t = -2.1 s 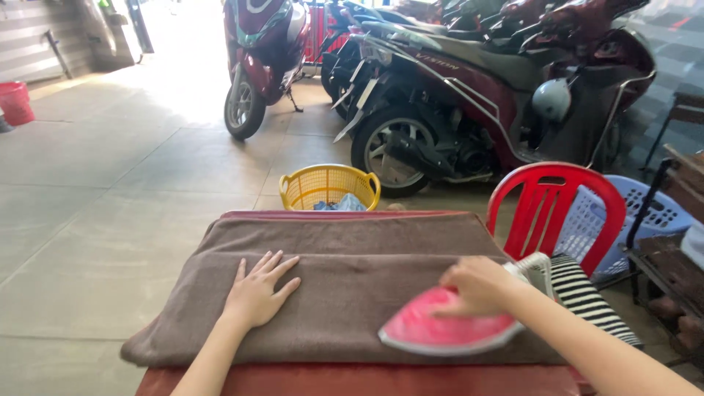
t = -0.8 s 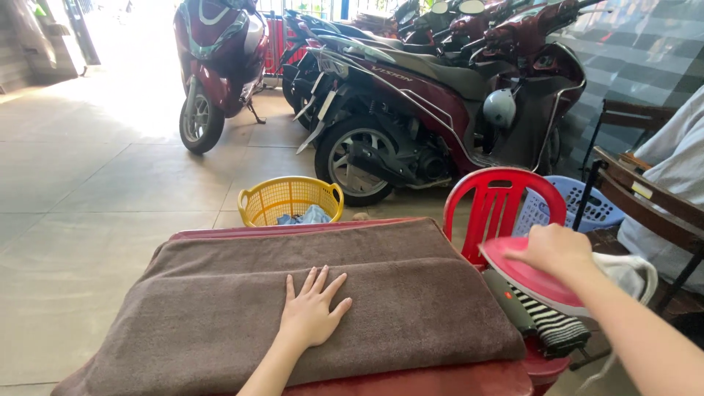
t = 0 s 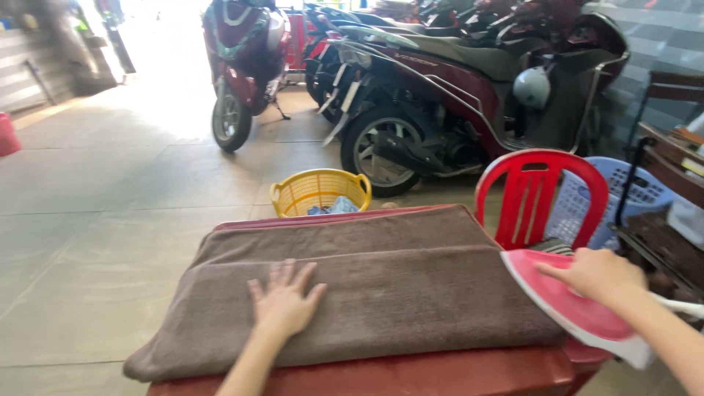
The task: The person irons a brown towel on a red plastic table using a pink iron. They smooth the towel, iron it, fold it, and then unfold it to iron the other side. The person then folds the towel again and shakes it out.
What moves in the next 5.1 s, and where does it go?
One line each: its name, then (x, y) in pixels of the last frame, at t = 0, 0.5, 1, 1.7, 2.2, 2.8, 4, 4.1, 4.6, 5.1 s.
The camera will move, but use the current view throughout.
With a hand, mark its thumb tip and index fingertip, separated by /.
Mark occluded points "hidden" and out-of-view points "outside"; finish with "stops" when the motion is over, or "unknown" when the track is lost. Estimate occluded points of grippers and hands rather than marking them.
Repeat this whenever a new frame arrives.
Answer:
brown towel: (347, 288) (333, 294) (340, 288) (354, 287) (355, 291) (365, 293) (352, 287) (351, 289) (356, 289) (346, 289)
pink iron: (572, 299) (380, 271) (358, 300) (340, 294) (321, 306) (297, 288) (239, 283) (224, 299) (211, 285) (197, 335)
left hand: (323, 286)/(311, 264) (182, 296)/(172, 306) (174, 311)/(173, 323) (172, 305)/(167, 312) (165, 309)/(165, 316) (166, 310)/(166, 315) (150, 312)/(148, 318) (150, 308)/(153, 313) (150, 303)/(155, 298) (114, 364)/(120, 346)
right hand: (529, 265)/(577, 277) (351, 256)/(390, 251) (333, 306)/(371, 282) (311, 294)/(344, 280) (302, 313)/(337, 285) (260, 283)/(306, 270) (204, 281)/(248, 269) (200, 304)/(239, 276) (173, 285)/(222, 265) (161, 352)/(214, 311)

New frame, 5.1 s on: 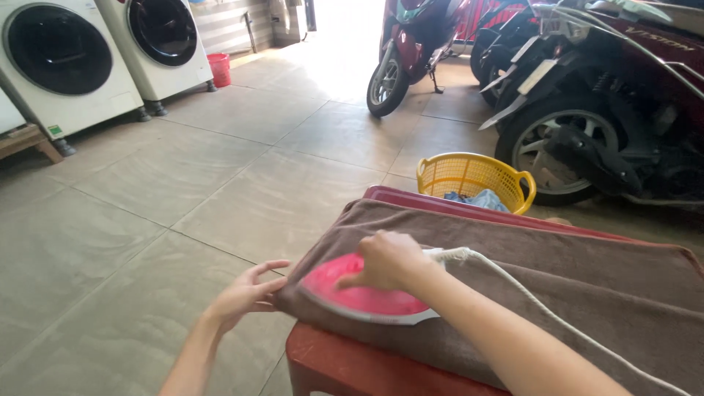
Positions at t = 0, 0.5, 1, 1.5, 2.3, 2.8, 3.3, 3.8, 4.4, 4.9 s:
brown towel: (495, 297) (484, 310) (484, 310) (487, 309) (500, 311) (512, 309) (525, 309) (513, 302) (480, 294) (515, 302)
pink iron: (368, 289) outside outside outside outside outside outside outside outside outside
left hand: (287, 278)/(290, 265) (324, 246)/(323, 237) (519, 283)/(504, 269) (469, 282)/(459, 258) (375, 262)/(373, 245) (371, 217)/(368, 215) (356, 287)/(375, 283) (416, 266)/(404, 260) (340, 233)/(320, 244) (500, 264)/(497, 245)
right hand: (333, 289)/(376, 270) (638, 314)/(694, 330) outside outside outside/(694, 317) outside outside (657, 318)/(658, 309) outside outside

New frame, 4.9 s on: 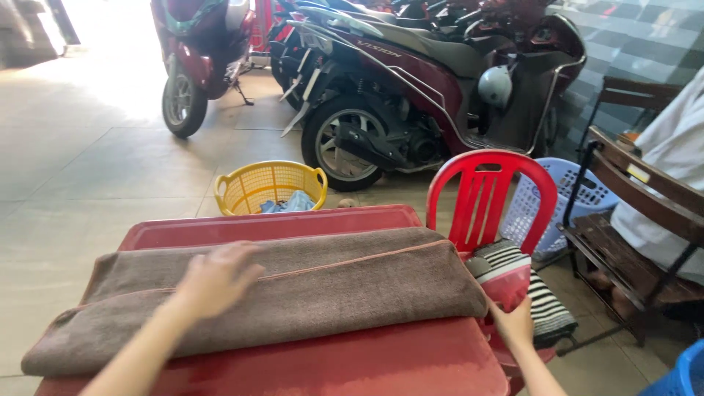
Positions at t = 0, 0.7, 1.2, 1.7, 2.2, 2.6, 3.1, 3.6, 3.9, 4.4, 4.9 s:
pink iron: (506, 286) (511, 306) (489, 311) (349, 318) (454, 324) (514, 304) (410, 305) (287, 307) (274, 309) (267, 317) (252, 329)
left hand: (258, 268)/(260, 249) (227, 301)/(231, 273) (225, 299)/(229, 274) (226, 299)/(228, 276) (224, 300)/(226, 279) (365, 345)/(368, 301) (377, 318)/(377, 288) (149, 320)/(150, 294) (147, 319)/(147, 293) stops
right hand: (486, 297)/(513, 298) (467, 248)/(472, 216) (468, 274)/(479, 253) (355, 291)/(354, 251) (448, 276)/(455, 247) (498, 250)/(514, 223) (424, 241)/(437, 206) (285, 274)/(296, 264) (288, 265)/(300, 264) (284, 270)/(292, 272) (250, 289)/(267, 286)

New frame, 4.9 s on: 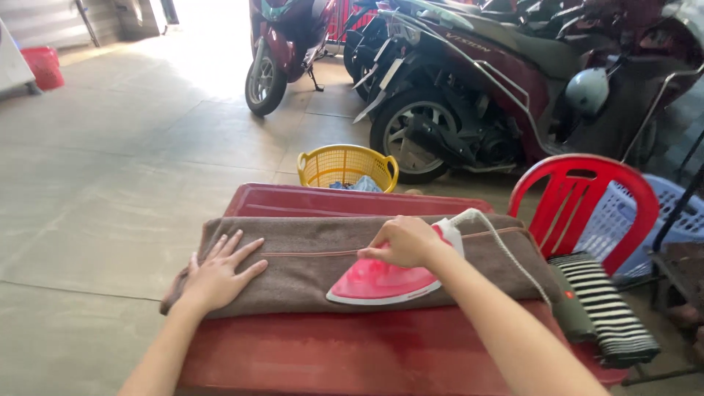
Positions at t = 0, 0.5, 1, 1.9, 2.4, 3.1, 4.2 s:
brown towel: (357, 264) (357, 264) (372, 263) (370, 261) (371, 263) (369, 260) (376, 267)
pink iron: (394, 275) (372, 257) (320, 269) (279, 270) (257, 262) (234, 269) (225, 310)
left hand: (267, 262)/(265, 243) (261, 262)/(256, 250) (188, 262)/(184, 279) (184, 264)/(181, 277) (182, 261)/(183, 274) (180, 263)/(193, 270) (181, 260)/(177, 279)
right hand: (361, 251)/(369, 252) (336, 226)/(355, 236) (280, 260)/(308, 240) (265, 286)/(266, 247) (233, 276)/(247, 234) (218, 283)/(226, 243) (206, 342)/(207, 288)

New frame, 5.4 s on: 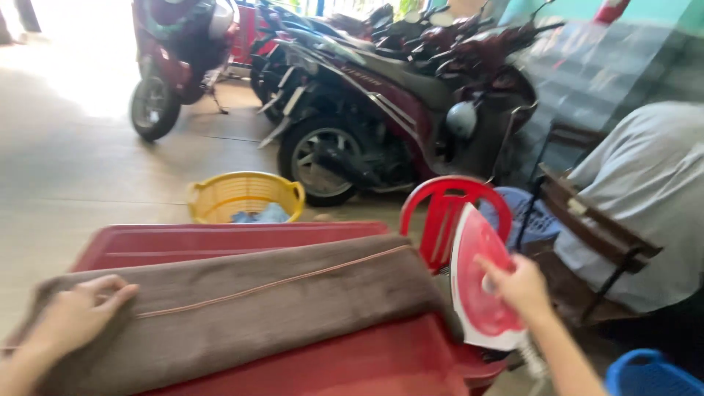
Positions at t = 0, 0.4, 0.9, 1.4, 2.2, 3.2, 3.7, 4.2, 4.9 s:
brown towel: (242, 308) (261, 309) (292, 299) (299, 291) (361, 301) (332, 239) (279, 267) (324, 255) (315, 293)
pink iron: (484, 280) (461, 294) (466, 309) (456, 324) stops
left hand: (136, 292)/(132, 301) (167, 268)/(162, 285) (242, 250)/(242, 258) (311, 246)/(315, 253) (219, 316)/(215, 313) (228, 149)/(244, 124) (198, 330)/(202, 303) (92, 167)/(99, 177) (91, 355)/(85, 380)
right hand: (476, 260)/(489, 274) (453, 305)/(456, 304) (451, 325)/(454, 326) (330, 282)/(335, 258) (454, 193)/(452, 199) (345, 182)/(352, 183) (380, 193)/(371, 187) (449, 223)/(442, 217) (483, 258)/(446, 252)

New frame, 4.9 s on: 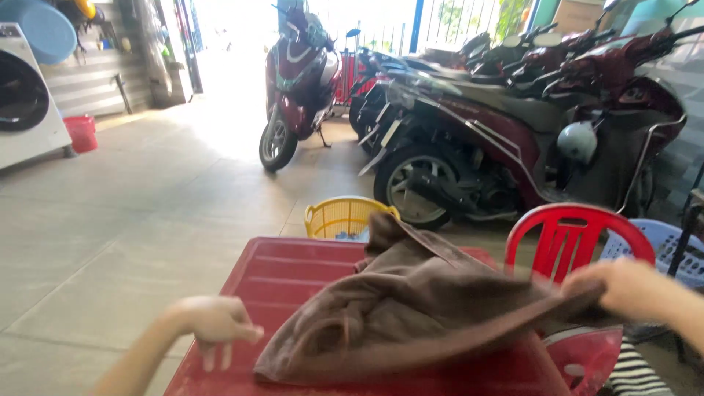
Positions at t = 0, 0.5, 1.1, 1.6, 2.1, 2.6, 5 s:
brown towel: (418, 310) (407, 322) (395, 296) (412, 322) (380, 209) (387, 342) (409, 314)
left hand: (263, 326)/(257, 344) (354, 334)/(366, 332) (214, 345)/(235, 335) (319, 366)/(344, 363) (153, 175)/(164, 170) (126, 340)/(132, 348) (218, 242)/(221, 243)
right hand: (614, 296)/(564, 285) (468, 381)/(438, 341) (526, 289)/(508, 276) (481, 380)/(451, 340) (638, 151)/(633, 140) (612, 262)/(596, 248) (607, 256)/(592, 239)

